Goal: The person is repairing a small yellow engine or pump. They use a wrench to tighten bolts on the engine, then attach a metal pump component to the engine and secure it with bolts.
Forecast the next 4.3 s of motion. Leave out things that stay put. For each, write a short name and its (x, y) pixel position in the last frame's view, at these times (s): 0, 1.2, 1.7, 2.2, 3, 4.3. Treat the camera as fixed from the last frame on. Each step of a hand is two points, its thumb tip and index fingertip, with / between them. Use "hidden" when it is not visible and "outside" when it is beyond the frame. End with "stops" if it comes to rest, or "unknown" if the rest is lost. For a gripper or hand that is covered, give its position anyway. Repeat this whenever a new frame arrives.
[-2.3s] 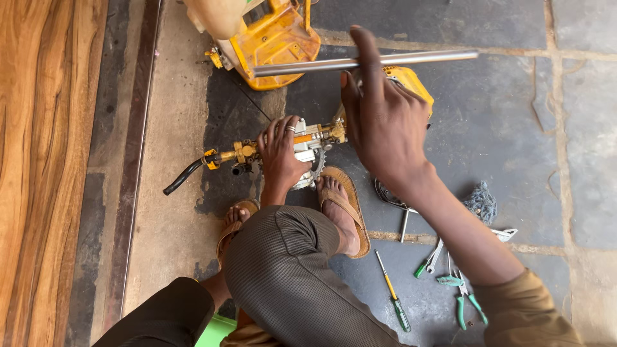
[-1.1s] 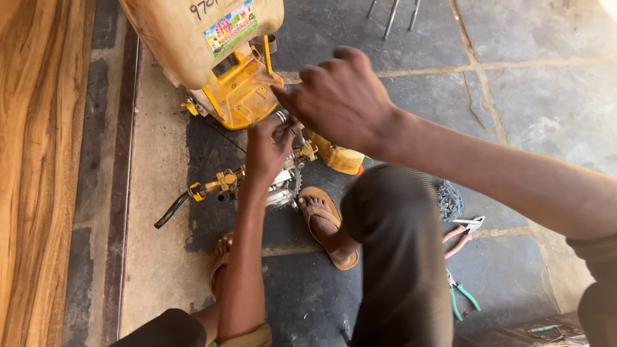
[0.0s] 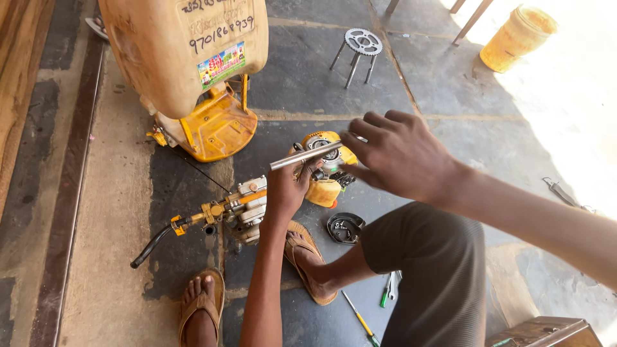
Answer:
steel T-handle socket wrench: (306, 157) (320, 141) (352, 159) (310, 147) (331, 157) (355, 140)
brass and silver pump assembly with black hose: (243, 204) (243, 204) (257, 202) (249, 199) stops
left hand: (318, 162)/(318, 156) (316, 166)/(320, 155) (287, 212)/(254, 171) (286, 218)/(249, 172) (285, 212)/(251, 171) (284, 210)/(253, 169)
right hand: (341, 165)/(346, 137) (373, 149)/(324, 148) (360, 148)/(347, 146) (316, 145)/(311, 122) (354, 185)/(345, 179) (336, 166)/(340, 148)

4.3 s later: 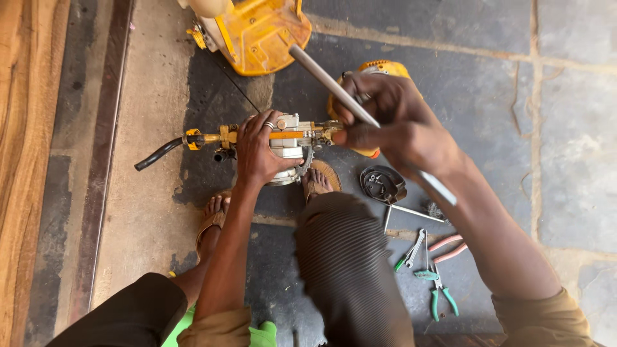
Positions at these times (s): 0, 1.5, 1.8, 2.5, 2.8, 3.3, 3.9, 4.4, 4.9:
steel T-handle socket wrench: (366, 120) (551, 53) (560, 119) (493, 261) (482, 276) stops
brass and silver pump assembly with black hose: (270, 141) (249, 154) (252, 146) (264, 155) (265, 155) (241, 147) (264, 127) (268, 126) (229, 107)
left hand: (301, 164)/(274, 111) (306, 139)/(255, 114) (301, 137)/(249, 112) (303, 147)/(249, 121) (285, 156)/(253, 117) (246, 152)/(225, 111) (267, 165)/(259, 144) (261, 163)/(264, 140) (247, 154)/(242, 150)
right hand: (342, 146)/(352, 122) (517, 14)/(516, 19) (543, 96)/(539, 107) (441, 266)/(438, 264) (480, 243)/(473, 237) (466, 140)/(460, 130) (321, 227)/(288, 196) (293, 272)/(276, 257) (313, 227)/(289, 215)

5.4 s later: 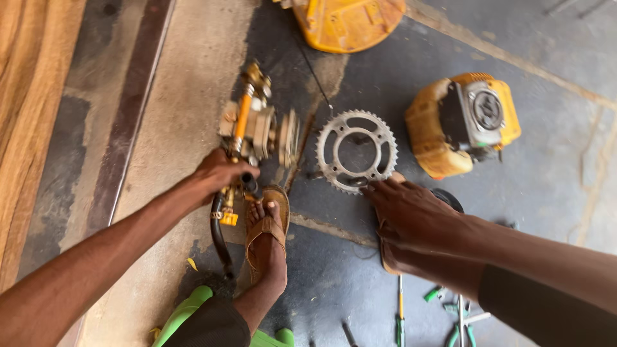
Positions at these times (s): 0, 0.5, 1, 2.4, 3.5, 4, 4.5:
brass and silver pump assembly with black hose: (246, 135) (260, 181) (252, 177) (238, 177) (247, 173) (243, 172) (258, 162)
metal sprocket stand with legs: (356, 151) (358, 157) (474, 142) (598, 169) (534, 153) stops
small yellow engine with fuel tank: (463, 123) (463, 123) (463, 123) (463, 123) (466, 128) (429, 125) (431, 131)
left hand: (253, 175)/(237, 173) (244, 219)/(224, 186) (228, 213)/(221, 176) (211, 203)/(205, 178) (220, 206)/(211, 176) (219, 202)/(213, 167) (220, 187)/(208, 176)
right hand: (385, 226)/(364, 186) (339, 182)/(351, 181) (428, 180)/(436, 203) (486, 180)/(499, 164) (524, 111)/(518, 111) (493, 155)/(484, 159) (481, 150)/(454, 147)

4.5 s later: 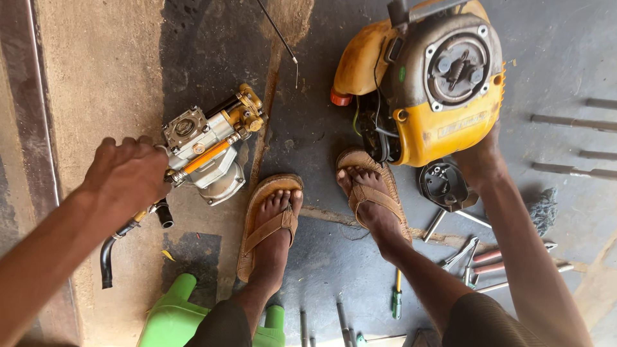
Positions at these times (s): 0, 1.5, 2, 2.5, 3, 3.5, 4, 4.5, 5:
brass and silver pump assembly with black hose: (198, 154) (212, 168) stops
small yellow engine with fuel tank: (427, 82) (451, 82) (450, 82) (444, 104) (440, 110) (441, 105) stops
left hand: (156, 190)/(138, 178) (420, 74)/(399, 67) (433, 131)/(397, 69) (412, 163)/(389, 104) (387, 158)/(371, 105) (396, 196)/(398, 189) (374, 192)/(379, 187) (385, 153)/(386, 147) (382, 147)/(380, 148)
right hand: (491, 106)/(456, 101) (422, 119)/(424, 110) (411, 122)/(409, 121) (416, 172)/(418, 164) (406, 182)/(406, 178) (396, 193)/(395, 188) (390, 200)/(381, 190) (382, 216)/(380, 196) (377, 221)/(376, 200)

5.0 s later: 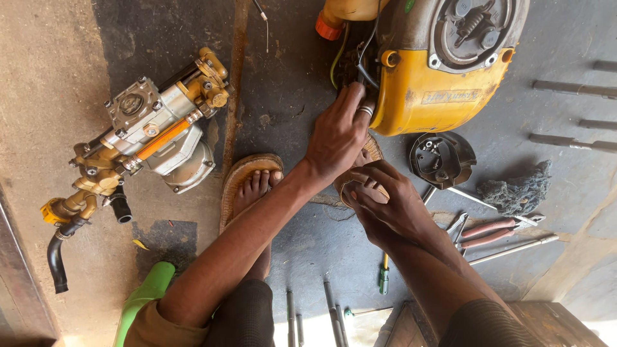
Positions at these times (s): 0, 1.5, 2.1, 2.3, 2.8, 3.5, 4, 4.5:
left hand: (362, 109)/(359, 109) (364, 115)/(358, 112) (371, 120)/(365, 118) (369, 116)/(363, 116) (369, 111)/(366, 107) (366, 120)/(353, 126) (359, 133)/(349, 134) (363, 122)/(360, 114)

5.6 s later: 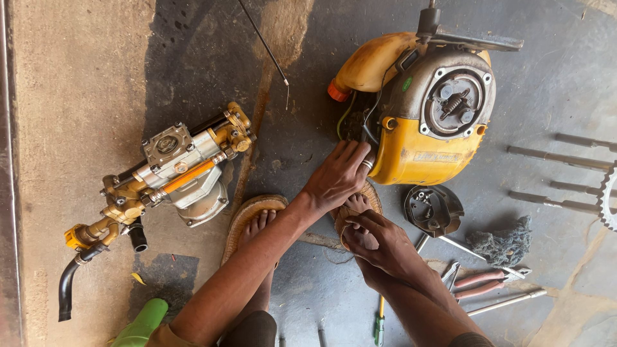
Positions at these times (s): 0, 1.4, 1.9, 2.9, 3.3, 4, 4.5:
left hand: (358, 167)/(354, 164) (363, 185)/(354, 174) (359, 174)/(353, 169) (356, 182)/(362, 157) (355, 177)/(351, 165) (351, 171)/(345, 152) (209, 171)/(176, 138)
right hand: (349, 245)/(350, 220) (349, 239)/(349, 215) (351, 237)/(350, 214) (353, 231)/(353, 213) (353, 230)/(352, 213) (356, 224)/(354, 206) (348, 212)/(345, 185)

